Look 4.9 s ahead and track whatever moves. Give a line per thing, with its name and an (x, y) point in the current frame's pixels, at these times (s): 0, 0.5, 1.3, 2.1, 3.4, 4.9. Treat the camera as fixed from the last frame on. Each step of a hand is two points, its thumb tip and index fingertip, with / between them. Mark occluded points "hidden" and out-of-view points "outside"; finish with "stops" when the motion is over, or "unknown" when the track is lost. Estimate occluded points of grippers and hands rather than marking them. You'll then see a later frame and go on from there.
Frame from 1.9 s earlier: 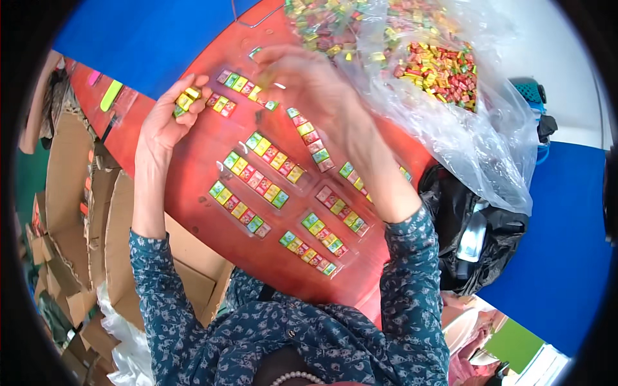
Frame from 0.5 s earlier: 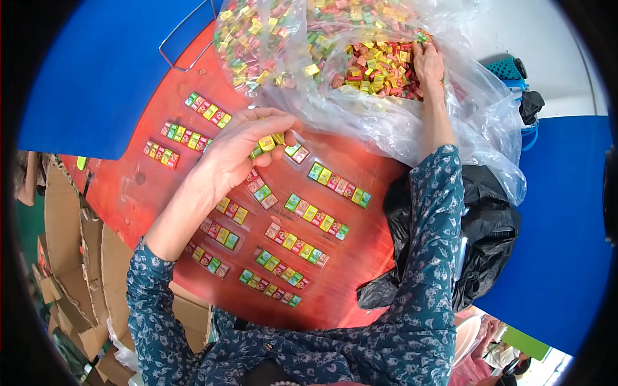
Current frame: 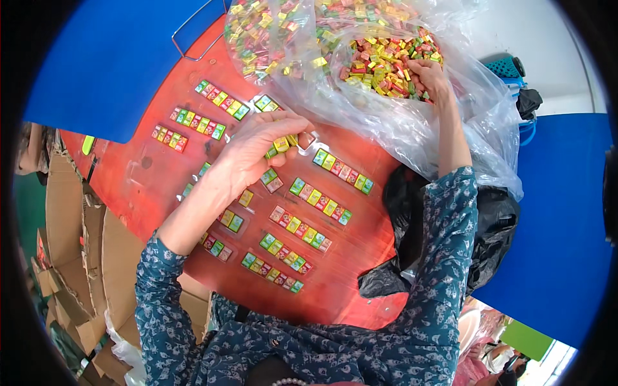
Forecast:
handful of wrapped candies: (282, 145) (252, 158) (114, 190) hidden hidden (110, 184)
left hand: (304, 122)/(308, 127) (269, 137)/(273, 141) (119, 189)/(119, 181) (125, 170)/(124, 166) (130, 167)/(131, 160) (108, 166)/(115, 171)
right hand: (407, 63)/(406, 68) (406, 85)/(412, 88) (157, 182)/(162, 167) (156, 181)/(158, 176) (172, 169)/(173, 169) (126, 156)/(124, 154)

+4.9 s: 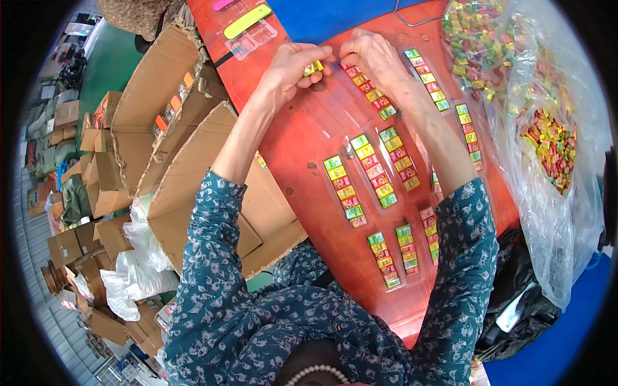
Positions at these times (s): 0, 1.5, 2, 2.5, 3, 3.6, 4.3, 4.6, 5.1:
handful of wrapped candies: (313, 69) hidden (327, 54) (317, 61) (317, 55) (278, 78) (274, 96) (272, 103) (289, 81)
green wrapped candy: hidden hidden hidden (306, 68) (337, 39) (340, 64) (332, 71) stops
left hand: (328, 49)/(330, 60) (338, 62)/(330, 57) (339, 60)/(333, 58) (313, 28)/(340, 46) (300, 34)/(325, 39) (274, 61)/(287, 62) (262, 80)/(286, 79) (286, 90)/(292, 88) (308, 85)/(302, 82)
right hand: (349, 56)/(347, 52) (354, 66)/(355, 59) (349, 61)/(350, 53) (354, 43)/(350, 46) (348, 49)/(347, 43) (354, 63)/(351, 61) (340, 79)/(335, 78) (332, 98)/(329, 91) (337, 99)/(323, 93)

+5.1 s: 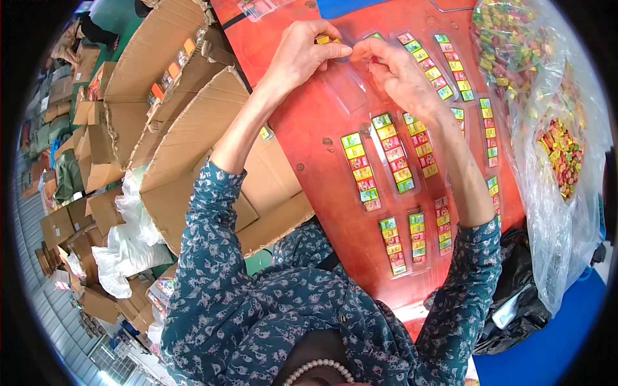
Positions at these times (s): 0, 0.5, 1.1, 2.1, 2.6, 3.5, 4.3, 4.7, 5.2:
handful of wrapped candies: (324, 41) (341, 37) (351, 36) (350, 33) (347, 40) (335, 52) (332, 28) (413, 36) hidden
yellow wrapped candy: hidden hidden hidden (394, 74) (377, 73) (373, 68) stops
left hand: (348, 48)/(339, 44) (354, 45)/(346, 40) (363, 38)/(362, 37) (366, 45)/(362, 43) (355, 48)/(355, 43) (358, 42)/(365, 37) (351, 31)/(349, 24) (417, 25)/(426, 28) (583, 146)/(581, 147)
right hand: (378, 69)/(362, 60) (389, 65)/(378, 55) (378, 71)/(376, 63) (400, 61)/(390, 53) (382, 75)/(382, 64) (392, 56)/(390, 50) (400, 85)/(401, 76) (506, 82)/(499, 66) (591, 188)/(592, 180)

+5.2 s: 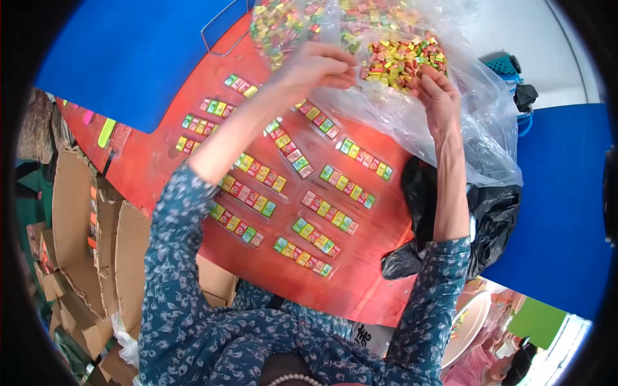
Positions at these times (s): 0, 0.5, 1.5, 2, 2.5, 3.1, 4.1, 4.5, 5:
handful of wrapped candies: hidden hidden (408, 70) (378, 128) (183, 301) (162, 273) (166, 270) (165, 270) (160, 270)
yellow wrapped candy: hidden hidden hidden hidden hidden hidden hidden (185, 226) (214, 178)
left hand: (343, 65)/(351, 64) (392, 68)/(398, 63) (409, 51)/(414, 57) (388, 99)/(388, 101) (167, 281)/(177, 279) (148, 257)/(157, 255) (151, 253)/(163, 252) (151, 253)/(160, 254) (146, 256)/(156, 253)
right hand: (419, 75)/(417, 67) (411, 71)/(405, 60) (445, 70)/(443, 71) (423, 75)/(424, 71) (197, 210)/(195, 200) (173, 208)/(174, 204) (157, 260)/(157, 254) (159, 262)/(152, 259) (176, 213)/(180, 209)

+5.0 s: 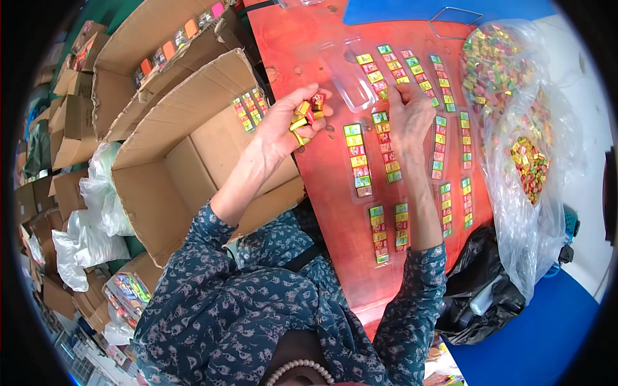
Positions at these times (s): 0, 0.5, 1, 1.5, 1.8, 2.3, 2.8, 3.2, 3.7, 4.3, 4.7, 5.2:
handful of wrapped candies: (307, 116) (311, 115) (317, 109) (358, 96) (377, 101) (401, 109) (392, 108) (360, 108) (309, 88) (304, 83) (301, 80) (289, 85)
green wrapped candy: hidden hidden hidden hidden hidden hidden hidden hidden (407, 68) (358, 54) stops
left hand: (312, 85)/(326, 95) (314, 85)/(331, 96) (317, 78)/(342, 91) (362, 70)/(376, 76) (382, 75)/(394, 82) (404, 85)/(414, 91) (393, 83)/(403, 89) (361, 81)/(374, 86) (315, 62)/(324, 68) unknown
right hand: (394, 89)/(396, 90) (391, 90)/(394, 93) (446, 90)/(444, 88) (538, 140)/(541, 135) (541, 174)/(542, 169) (541, 171)/(540, 170) (540, 160)/(541, 158) (547, 154)/(546, 148) (422, 62)/(420, 56) (358, 41)/(352, 38) (350, 33)/(349, 32) (292, 68)/(299, 62)

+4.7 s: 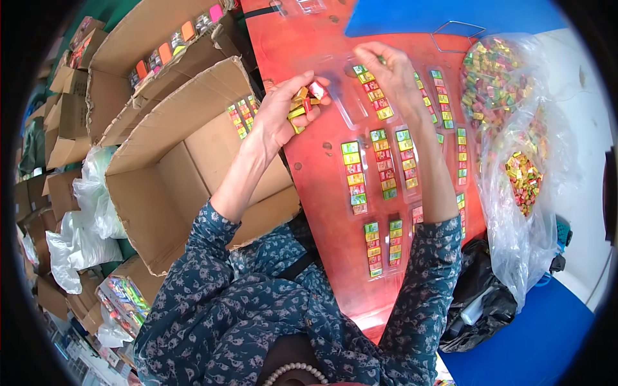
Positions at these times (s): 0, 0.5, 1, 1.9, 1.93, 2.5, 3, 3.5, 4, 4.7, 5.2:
handful of wrapped candies: (304, 104) (292, 109) (290, 105) (296, 99) (297, 99) (304, 94) (313, 97) (309, 94) (334, 96) (378, 111) (352, 110)
left hand: (307, 73)/(323, 84) (289, 65)/(307, 84) (283, 66)/(310, 82) (289, 73)/(310, 74) (289, 73)/(309, 74) (285, 72)/(324, 63) (293, 75)/(329, 61) (291, 72)/(326, 59) (317, 71)/(349, 65) (379, 85)/(398, 93) (351, 82)/(372, 92)
right hand: (357, 56)/(355, 53) (297, 95)/(303, 86) (303, 100)/(304, 94) (305, 131)/(305, 115) (305, 130)/(305, 114) (314, 127)/(319, 118) (346, 92)/(348, 84) (340, 83)/(341, 73) (360, 88)/(361, 78) (533, 169)/(534, 164) (533, 163)/(535, 162)

